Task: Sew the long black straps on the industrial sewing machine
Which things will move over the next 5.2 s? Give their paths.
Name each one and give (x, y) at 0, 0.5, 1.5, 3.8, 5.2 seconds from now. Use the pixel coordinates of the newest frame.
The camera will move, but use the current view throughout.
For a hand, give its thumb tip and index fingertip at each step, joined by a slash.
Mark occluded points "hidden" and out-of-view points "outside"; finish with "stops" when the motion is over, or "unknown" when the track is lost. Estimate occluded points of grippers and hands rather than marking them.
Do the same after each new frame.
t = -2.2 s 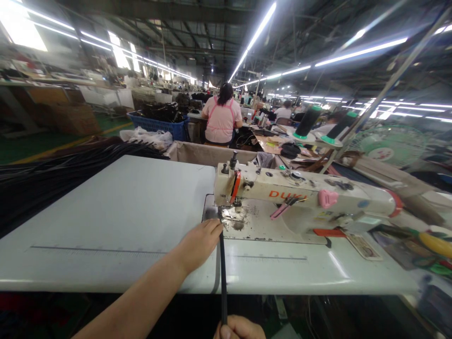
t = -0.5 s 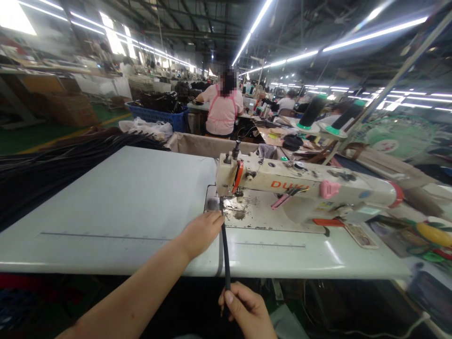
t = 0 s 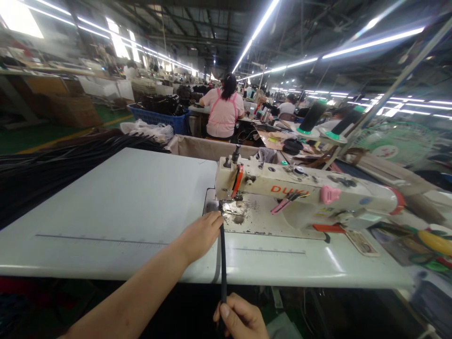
right hand: (221, 305)/(211, 321) (218, 315)/(212, 326) (222, 303)/(221, 289) (219, 300)/(215, 312) (225, 297)/(216, 316)

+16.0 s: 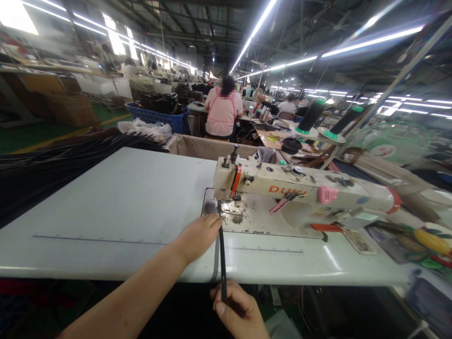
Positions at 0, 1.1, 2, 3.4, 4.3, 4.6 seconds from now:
right hand: (217, 303)/(214, 307) (219, 281)/(211, 294) (218, 299)/(210, 311) (216, 296)/(210, 311) unknown

